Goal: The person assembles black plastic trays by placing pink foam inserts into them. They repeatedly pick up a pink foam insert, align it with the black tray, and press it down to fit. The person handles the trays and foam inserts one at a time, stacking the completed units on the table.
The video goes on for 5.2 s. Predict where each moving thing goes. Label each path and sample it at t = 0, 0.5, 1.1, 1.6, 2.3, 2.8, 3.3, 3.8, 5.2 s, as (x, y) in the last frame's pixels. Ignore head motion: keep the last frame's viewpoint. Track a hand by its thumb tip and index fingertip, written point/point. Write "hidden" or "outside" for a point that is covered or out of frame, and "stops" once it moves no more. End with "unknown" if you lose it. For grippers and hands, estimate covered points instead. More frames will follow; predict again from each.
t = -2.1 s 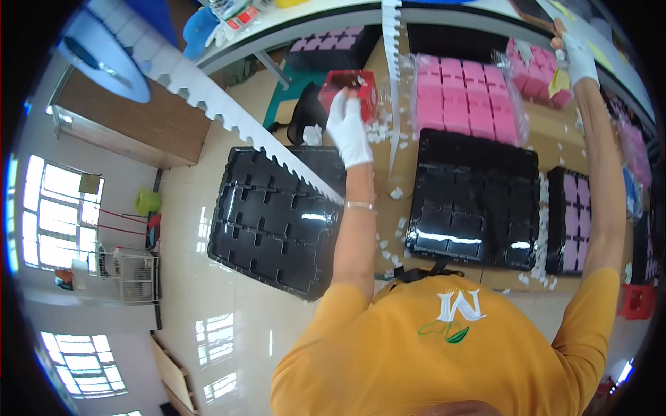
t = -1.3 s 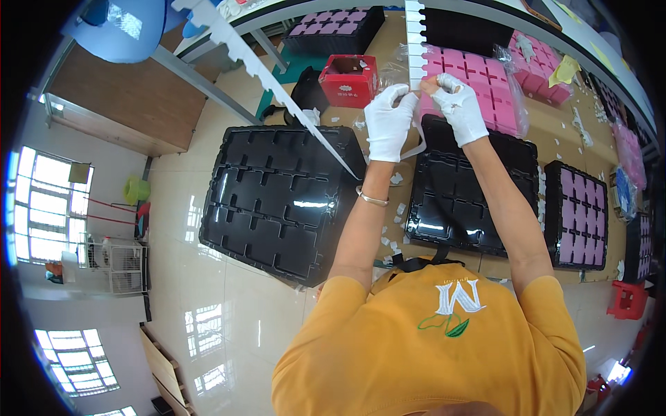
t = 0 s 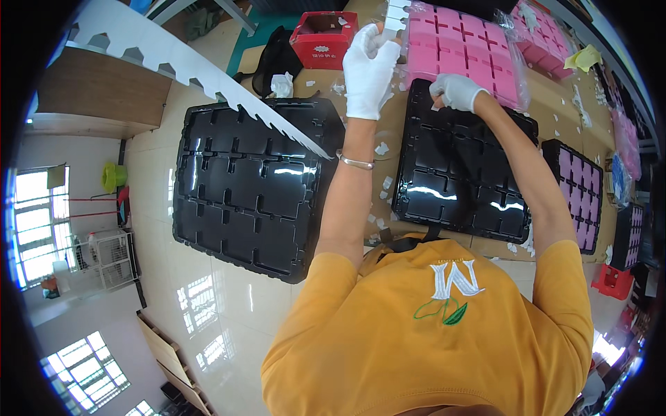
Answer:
white notched adhesive tab strip: (393, 25) (394, 29) (386, 31) (391, 33) (401, 33) (391, 34) (397, 35) (398, 43) hidden
left hand: (393, 42)/(385, 28) (392, 45)/(393, 35) (380, 52)/(384, 44) (384, 63)/(387, 51) (393, 63)/(398, 51) (390, 57)/(395, 53) (394, 57)/(395, 54) (395, 64)/(393, 55) (381, 31)/(382, 24)
right hand: (438, 107)/(444, 103) (430, 105)/(433, 99) (409, 116)/(403, 107) (409, 81)/(384, 56) (400, 84)/(397, 54) (458, 104)/(450, 81) (429, 127)/(432, 106) (432, 93)/(433, 77) (423, 193)/(428, 191)

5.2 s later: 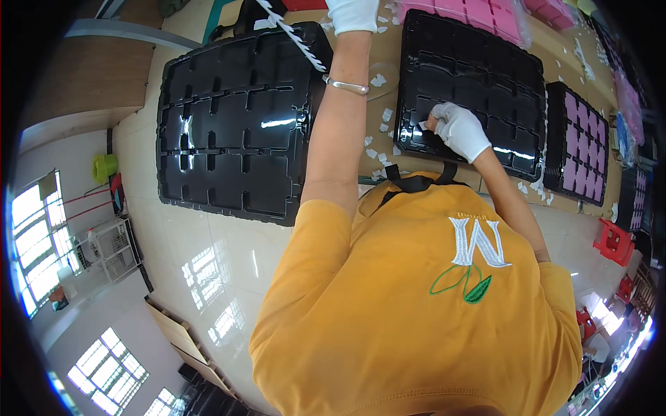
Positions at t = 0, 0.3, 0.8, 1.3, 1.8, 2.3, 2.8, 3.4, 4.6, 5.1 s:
small white adhesive tab: hidden hidden hidden hidden (542, 82) (529, 73) (522, 73) stops
small white adhesive tab: hidden hidden hidden hidden hidden hidden hidden hidden (521, 134) (525, 154)
left hand: outside outside outside outside outside outside outside outside (378, 30)/(361, 11) (376, 118)/(368, 102)
right hand: (428, 124)/(433, 123) (428, 120)/(430, 115) outside outside (539, 79)/(542, 77) (524, 70)/(525, 68) (516, 69)/(517, 68) (516, 63)/(521, 60) (525, 137)/(531, 130) (528, 147)/(531, 147)

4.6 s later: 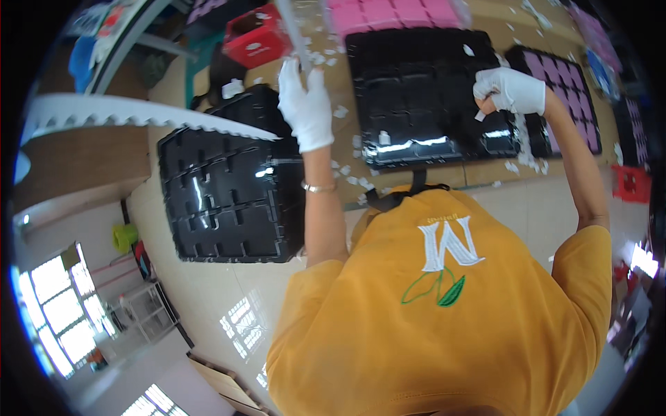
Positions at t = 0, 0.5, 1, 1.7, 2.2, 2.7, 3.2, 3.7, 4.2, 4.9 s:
small white adhesive tab: (480, 115) (502, 132) stops
left hand: (315, 70)/(295, 58) (346, 147)/(334, 135) (361, 146)/(352, 136) (379, 139)/(377, 134) (377, 140)/(377, 133) (380, 133)/(381, 130) (340, 164)/(342, 154) (333, 157)/(329, 150) (333, 159)/(330, 155) (378, 147)/(368, 124)
right hand: (487, 116)/(491, 107) (504, 124)/(506, 122) (505, 133)/(513, 127) (507, 128)/(514, 124) (502, 135)/(508, 129) (505, 152)/(509, 146) (517, 149)/(518, 148) (520, 139)/(521, 135) (515, 124)/(516, 118) (511, 128)/(512, 121)

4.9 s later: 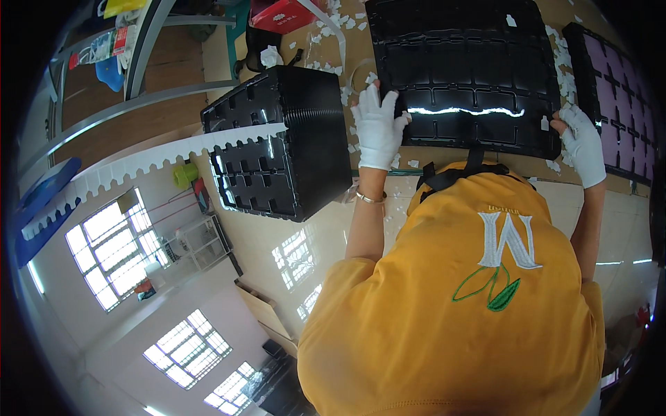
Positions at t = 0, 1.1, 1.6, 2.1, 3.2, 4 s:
left hand: (405, 118)/(394, 95) (401, 121)/(356, 101) (402, 122)/(359, 102) (402, 121)/(362, 102) (403, 119)/(365, 100) (405, 120)/(369, 100)
right hand: (556, 122)/(560, 114) (560, 134)/(563, 128) (541, 136)/(545, 130) (548, 123)/(548, 122) (548, 122)/(549, 122) (539, 44)/(536, 37)

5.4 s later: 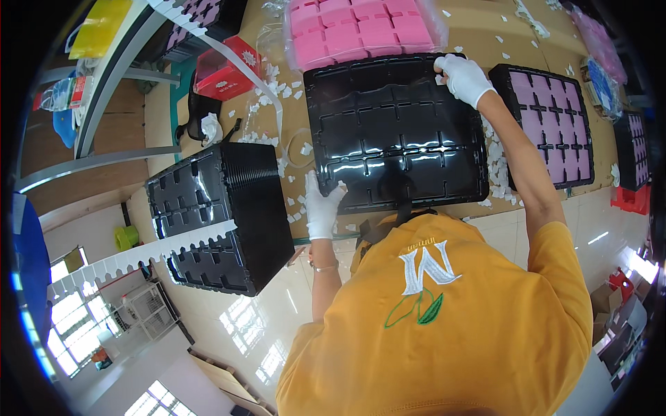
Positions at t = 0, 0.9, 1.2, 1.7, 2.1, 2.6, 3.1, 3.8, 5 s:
small white adhesive tab: (439, 79) (440, 79) (440, 80) (453, 116) hidden hidden hidden hidden hidden
right hand: (445, 78)/(444, 76) (444, 74)/(447, 75) (442, 72)/(446, 73) (463, 108)/(470, 109) (503, 145)/(498, 133) (496, 162)/(495, 150) (499, 167)/(497, 155) (501, 166)/(501, 154) (399, 140)/(391, 130)

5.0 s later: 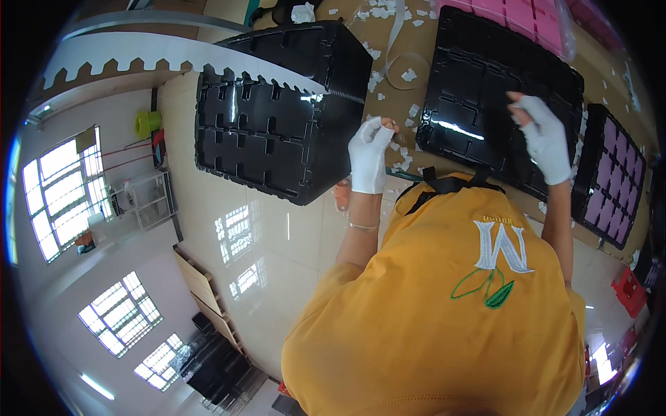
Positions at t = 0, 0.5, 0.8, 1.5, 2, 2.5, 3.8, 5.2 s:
white notched adhesive tab strip: (396, 25) (396, 25) outside outside (395, 12) stops
small white adhesive tab: hidden hidden hidden hidden (456, 118) (445, 118) (439, 118) hidden
left hand: (389, 126)/(388, 119) outside outside outside (377, 39)/(357, 21) (386, 113)/(374, 96) (437, 112)/(434, 100) (403, 141)/(407, 135)
right hand: (519, 111)/(513, 98) (464, 88)/(459, 74) outside outside (464, 115)/(466, 110) (450, 115)/(453, 111) (525, 155)/(530, 149) (533, 161)/(537, 155)

